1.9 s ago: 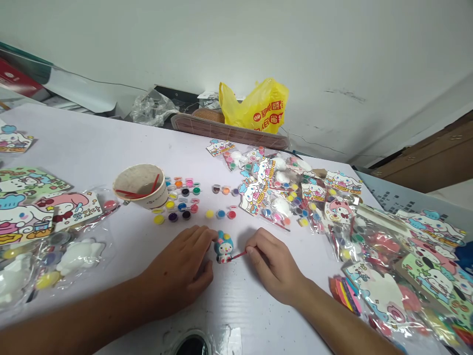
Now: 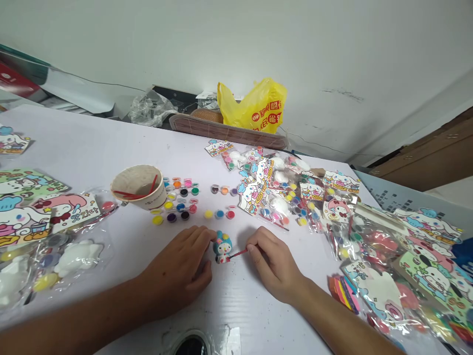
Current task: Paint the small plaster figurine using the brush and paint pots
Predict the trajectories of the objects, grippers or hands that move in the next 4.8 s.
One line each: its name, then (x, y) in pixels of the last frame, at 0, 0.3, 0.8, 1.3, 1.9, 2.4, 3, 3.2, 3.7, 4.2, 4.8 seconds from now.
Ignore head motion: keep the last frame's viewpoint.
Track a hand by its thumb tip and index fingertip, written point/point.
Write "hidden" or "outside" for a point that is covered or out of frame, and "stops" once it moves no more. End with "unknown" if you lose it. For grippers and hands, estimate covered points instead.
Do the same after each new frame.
right hand: (251, 246)/(249, 258) (251, 247)/(249, 259) (251, 246)/(249, 258) (248, 249)/(244, 258) (248, 250)/(243, 258) (247, 252)/(243, 260) stops

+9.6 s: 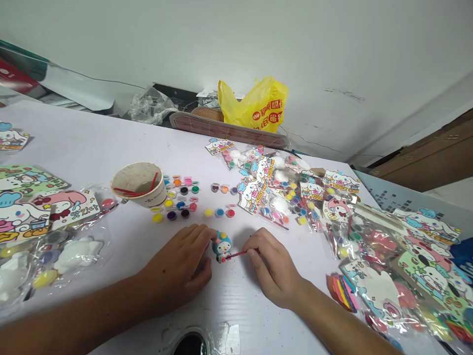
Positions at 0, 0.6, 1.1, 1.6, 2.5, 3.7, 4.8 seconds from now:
thin red paintbrush: (241, 252) (239, 253) (238, 254) (238, 254) (240, 254) (248, 241) (240, 247)
right hand: (253, 252)/(244, 257) (251, 251)/(243, 257) (251, 253)/(240, 258) (251, 254)/(240, 259) (254, 253)/(243, 259) (259, 236)/(252, 244) (248, 250)/(238, 246)

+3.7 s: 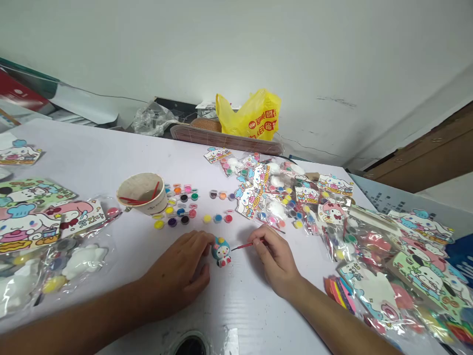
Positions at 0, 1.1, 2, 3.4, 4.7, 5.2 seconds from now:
thin red paintbrush: (245, 246) (238, 251) stops
right hand: (256, 240)/(249, 248) (245, 254)/(235, 251) (245, 256)/(236, 252) (246, 255)/(236, 251) (249, 253)/(238, 250) (244, 253)/(234, 252)

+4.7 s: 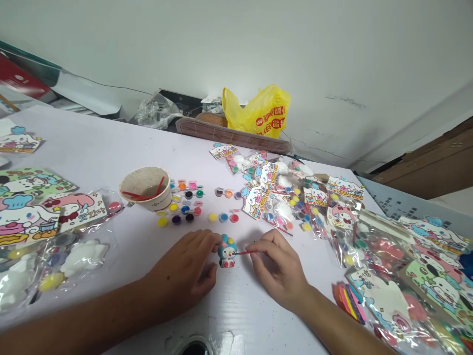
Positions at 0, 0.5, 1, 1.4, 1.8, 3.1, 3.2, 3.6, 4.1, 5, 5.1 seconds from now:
thin red paintbrush: (247, 252) (245, 253) (243, 253) (244, 254) (244, 254) (250, 247) (251, 247) (253, 244) stops
left hand: (207, 264)/(222, 253) (209, 262)/(221, 253) (209, 263)/(220, 253) (208, 263)/(221, 253) (208, 263)/(220, 253) (208, 263)/(219, 256) (209, 263)/(217, 257) (209, 265)/(215, 264) (205, 265)/(214, 259) (216, 269)/(226, 236) (214, 270)/(225, 236)
right hand: (257, 255)/(246, 251) (252, 255)/(241, 253) (250, 256)/(240, 254) (251, 256)/(241, 254) (251, 256)/(240, 254) (257, 248)/(249, 248) (257, 248)/(249, 248) (259, 245)/(251, 246) (260, 240)/(251, 242) stops

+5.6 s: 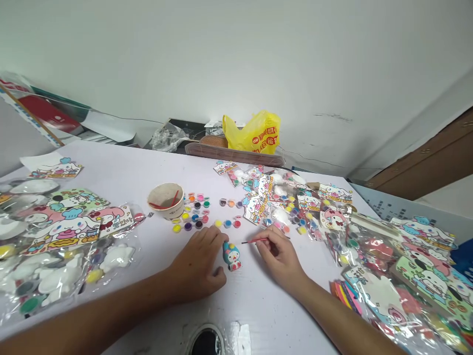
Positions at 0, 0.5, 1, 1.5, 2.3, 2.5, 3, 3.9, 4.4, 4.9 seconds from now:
small blue and white plaster figurine: (232, 256) (230, 258) (226, 254) (221, 255) (221, 256) (222, 256) (223, 256) (223, 255) stops
thin red paintbrush: (253, 242) (254, 243) (255, 242) (256, 244) (255, 233) (249, 222) (246, 218) (245, 218) (247, 222) (240, 242)
left hand: (214, 269)/(228, 246) (215, 267)/(232, 244) (212, 264)/(224, 250) (205, 266)/(223, 252) (205, 265)/(225, 251) (205, 266)/(224, 252) (207, 265)/(226, 248) stops
right hand: (258, 240)/(252, 244) (257, 241)/(252, 244) (258, 240)/(252, 245) (259, 245)/(253, 248) (259, 231)/(258, 240) (255, 223)/(253, 227) (252, 220)/(251, 226) (249, 220)/(249, 226) (253, 225)/(252, 231) (243, 243)/(240, 247)

